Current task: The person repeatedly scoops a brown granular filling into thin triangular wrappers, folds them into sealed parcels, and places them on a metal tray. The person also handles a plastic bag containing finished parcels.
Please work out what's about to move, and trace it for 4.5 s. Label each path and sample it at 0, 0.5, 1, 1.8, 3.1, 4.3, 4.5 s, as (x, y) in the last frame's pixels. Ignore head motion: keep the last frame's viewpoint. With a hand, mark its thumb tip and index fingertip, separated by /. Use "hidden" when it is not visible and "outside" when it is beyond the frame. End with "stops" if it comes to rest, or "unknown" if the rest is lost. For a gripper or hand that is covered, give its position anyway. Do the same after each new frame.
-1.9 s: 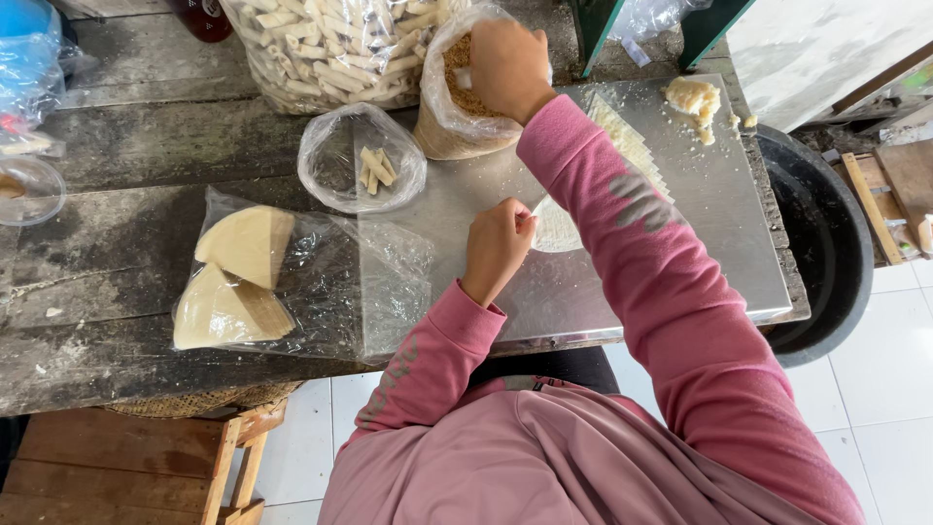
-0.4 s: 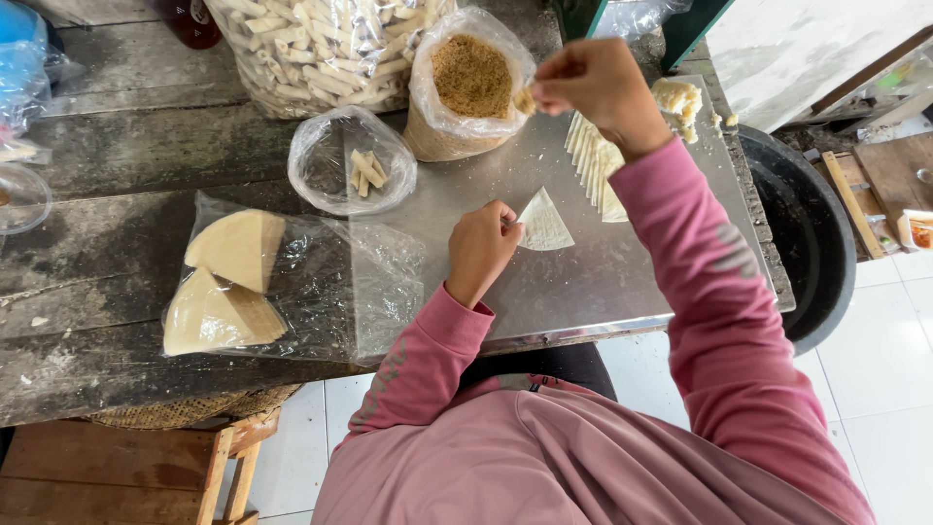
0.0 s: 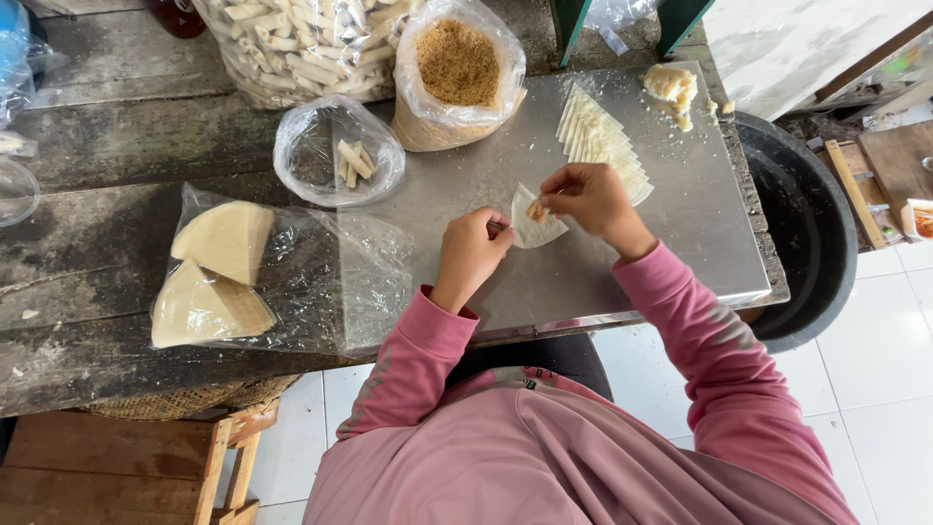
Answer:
small white plastic scoop: (538, 210) (521, 221) (499, 169) (458, 66) (441, 81) stops
left hand: (511, 230)/(507, 224) (509, 230)/(507, 227) (511, 231)/(506, 227) (523, 229)/(522, 222) (526, 240)/(526, 219) (527, 223)/(517, 217) (532, 228)/(527, 224)
right hand: (545, 198)/(544, 191) (528, 213)/(526, 206) (551, 229)/(536, 219) (484, 44)/(482, 23) (550, 234)/(539, 217) (535, 227)/(535, 219) (527, 219)/(530, 215)

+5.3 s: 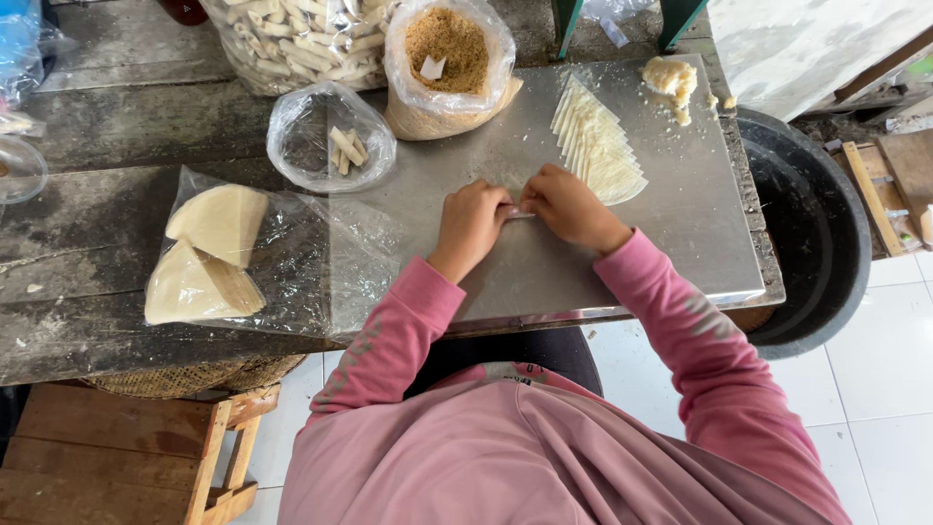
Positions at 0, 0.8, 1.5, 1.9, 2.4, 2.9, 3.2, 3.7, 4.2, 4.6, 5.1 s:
thin triangular pastry wrapper: (519, 213) (516, 199) (513, 192) (522, 176) (342, 124) (315, 150) stops
thin triangular pastry wrapper: hidden hidden hidden hidden (604, 183) (608, 174) (605, 168) (551, 189) (518, 195) stops
left hand: (518, 208)/(509, 205) (513, 201)/(504, 199) (503, 192)/(494, 181) (517, 177)/(502, 173) (337, 132)/(331, 146) (578, 207)/(582, 197) (588, 180)/(590, 173) (539, 174)/(543, 170) (500, 186)/(495, 182) stops
right hand: (525, 206)/(527, 203) (524, 198)/(527, 190) (520, 189)/(527, 178) (518, 132)/(532, 133) (614, 181)/(616, 179) (601, 199)/(603, 187) (602, 199)/(607, 186) (584, 121)/(583, 118) (467, 41)/(464, 33) (434, 52)/(432, 49) outside

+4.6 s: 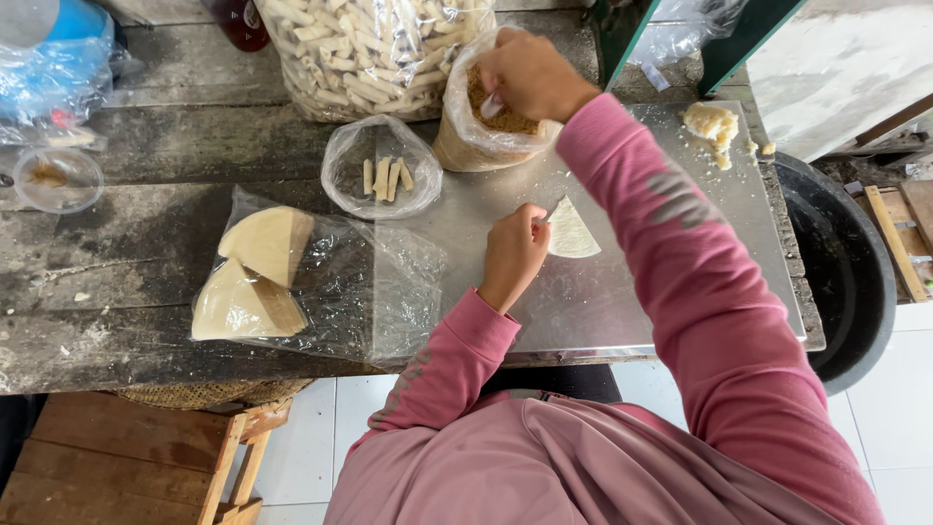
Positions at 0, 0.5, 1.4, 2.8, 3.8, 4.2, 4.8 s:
small white plastic scoop: (491, 106) (496, 103) (503, 96) (545, 87) (575, 122) (587, 135) (505, 110)
right hand: (496, 91)/(495, 88) (537, 39)/(528, 43) (505, 86)/(507, 81) (559, 71)/(560, 70) (582, 233)/(586, 232) (609, 123)/(620, 123) (600, 226)/(612, 219)

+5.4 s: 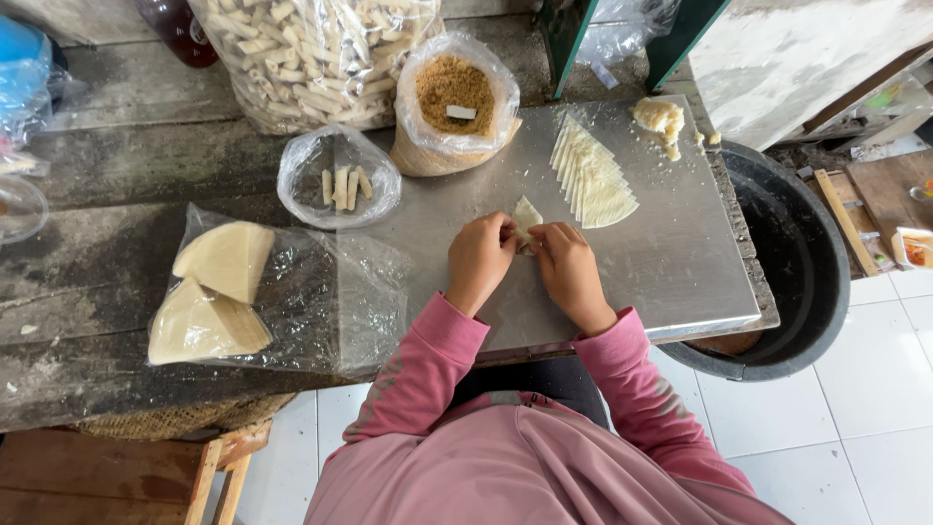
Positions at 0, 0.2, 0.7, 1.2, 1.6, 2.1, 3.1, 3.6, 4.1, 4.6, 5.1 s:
thin triangular pastry wrapper: (526, 225) (528, 221) (526, 224) (526, 226) (523, 225) (525, 220) (527, 216) (340, 168) hidden hidden hidden
thin triangular pastry wrapper: hidden hidden hidden hidden hidden hidden hidden (599, 208) (597, 197) (533, 214) (522, 224)
left hand: (517, 235)/(513, 225) (515, 237)/(516, 224) (517, 236)/(514, 237) (519, 234)/(513, 230) (520, 234)/(508, 228) (518, 223)/(512, 219) (524, 212)/(510, 204) (336, 169)/(325, 184) (569, 224)/(588, 210) (518, 201)/(525, 212) (508, 228)/(499, 218)
right hand: (540, 245)/(533, 228) (540, 246)/(529, 234) (531, 250)/(524, 237) (533, 232)/(535, 231) (529, 237)/(538, 227) (531, 224)/(539, 215) (540, 172)/(555, 166) (607, 216)/(612, 206) (600, 210)/(600, 203) (566, 160)/(562, 156) (454, 112)/(465, 100)

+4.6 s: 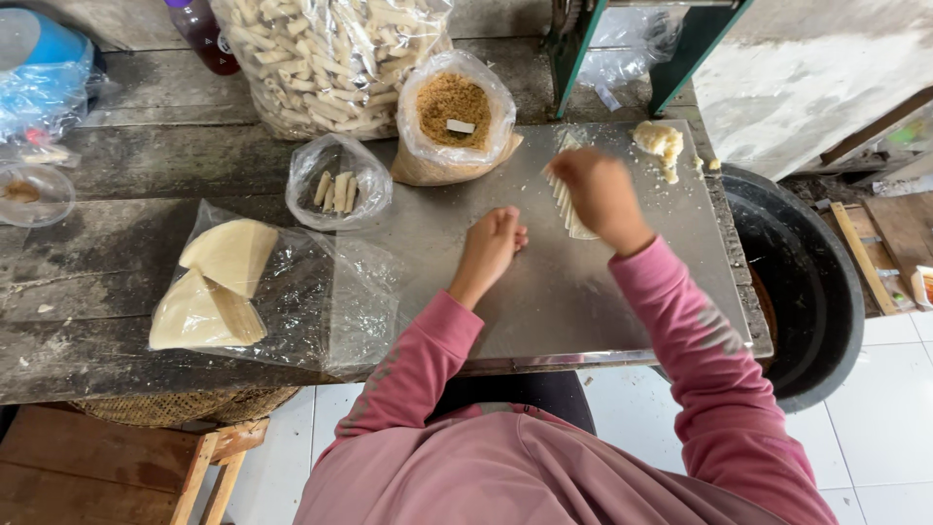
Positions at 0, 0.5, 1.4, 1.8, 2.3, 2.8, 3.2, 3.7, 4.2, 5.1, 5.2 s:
small white plastic scoop: (461, 127) (450, 127) (447, 115) (457, 107) (531, 212) (516, 234) (487, 189) (447, 126) stops
left hand: (513, 210)/(521, 222) (502, 235)/(493, 225) (496, 230)/(489, 224) (495, 229)/(489, 227) (492, 233)/(488, 226) (495, 235)/(489, 227) (497, 233)/(491, 225) (499, 233)/(499, 225) (509, 237)/(508, 236) (508, 248)/(511, 240) (508, 246)/(511, 241)
right hand: (558, 170)/(553, 167) (454, 123)/(465, 113) (442, 99)/(439, 95) (453, 88)/(455, 85) (530, 196)/(528, 191) (525, 227)/(512, 216) (545, 232)/(535, 223) (479, 88)/(484, 75) (545, 241)/(552, 236) stops

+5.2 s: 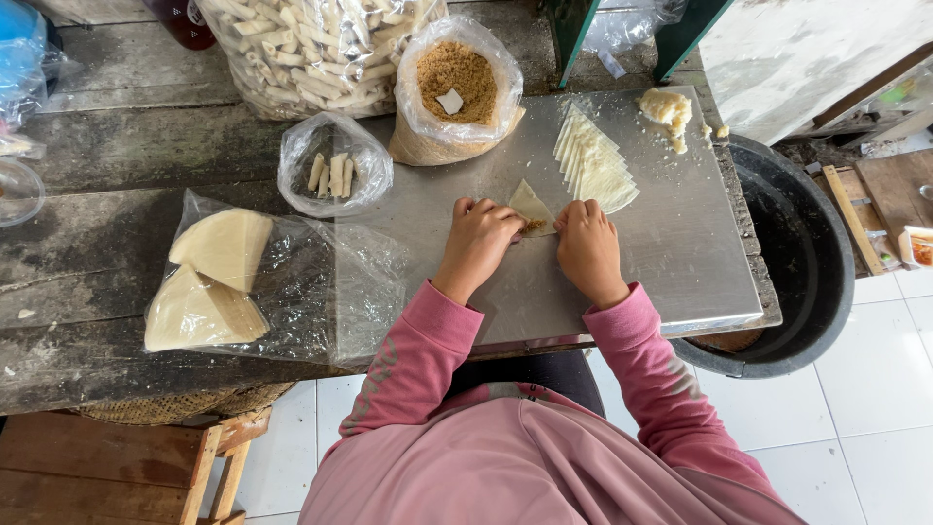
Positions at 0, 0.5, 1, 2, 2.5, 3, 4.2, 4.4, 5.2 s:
thin triangular pastry wrapper: (531, 213) (532, 213) (525, 207) (527, 215) (523, 216) (526, 214) (520, 193) (521, 193) (324, 165)
left hand: (519, 233)/(522, 226) (514, 229)/(523, 224) (513, 227)/(520, 225) (525, 229)/(520, 223) (525, 231)/(516, 219) (524, 225)/(518, 218) (509, 170)/(499, 173) (525, 202)/(513, 189) (520, 223)/(523, 211)
right hand: (560, 223)/(566, 221) (560, 221)/(564, 219) (536, 231)/(530, 219) (534, 236)/(540, 225) (534, 224)/(535, 214) (533, 217)/(538, 209) (520, 163)/(537, 158) (542, 155)/(551, 154) (593, 230)/(593, 212)

